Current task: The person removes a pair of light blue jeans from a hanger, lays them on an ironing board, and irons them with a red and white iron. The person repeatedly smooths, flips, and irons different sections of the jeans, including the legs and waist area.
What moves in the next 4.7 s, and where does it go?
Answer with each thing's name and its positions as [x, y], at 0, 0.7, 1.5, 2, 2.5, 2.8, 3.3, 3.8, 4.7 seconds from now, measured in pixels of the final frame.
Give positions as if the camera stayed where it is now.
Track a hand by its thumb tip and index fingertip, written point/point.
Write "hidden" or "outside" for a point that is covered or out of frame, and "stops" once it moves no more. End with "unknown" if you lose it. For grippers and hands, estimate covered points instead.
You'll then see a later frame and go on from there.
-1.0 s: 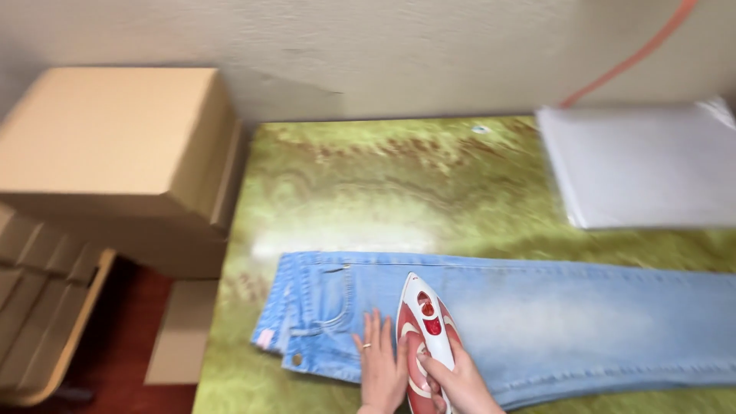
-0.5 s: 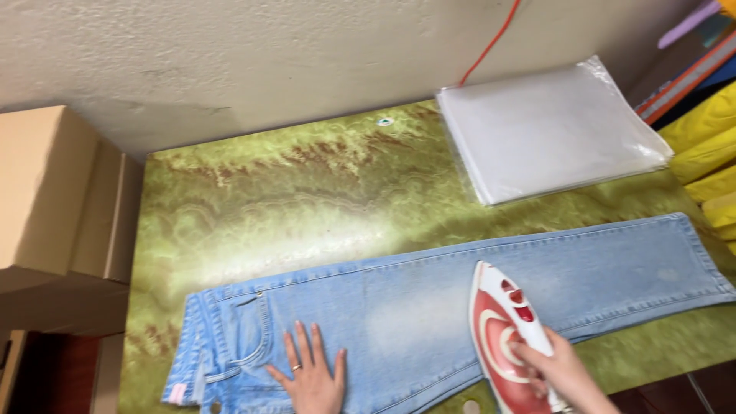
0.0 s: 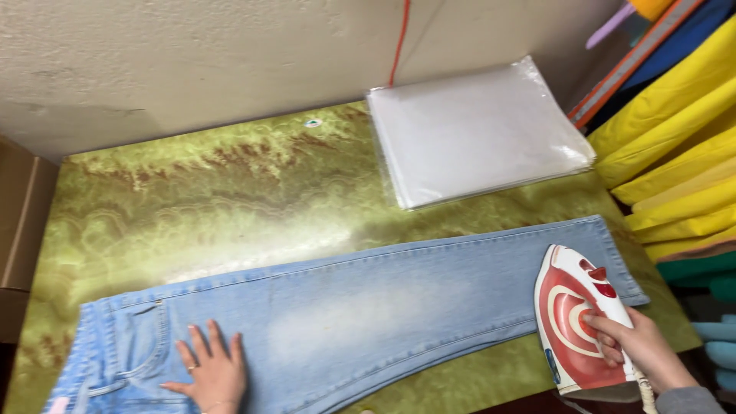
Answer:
red and white iron: [581, 320] [646, 310] [537, 312] [338, 384] [185, 413] outside outside outside outside
left hand: [235, 333]/[211, 320] [597, 326]/[583, 299] [583, 327]/[557, 321] [357, 369]/[353, 364] [208, 393]/[211, 387] outside outside outside outside/[216, 394]
right hand: [585, 318]/[593, 323] [651, 303]/[672, 307] [589, 271]/[559, 273] [391, 315]/[383, 310] [322, 327]/[329, 294] [320, 326]/[327, 294] [331, 320]/[329, 297] [333, 318]/[333, 294] [330, 357]/[328, 328]

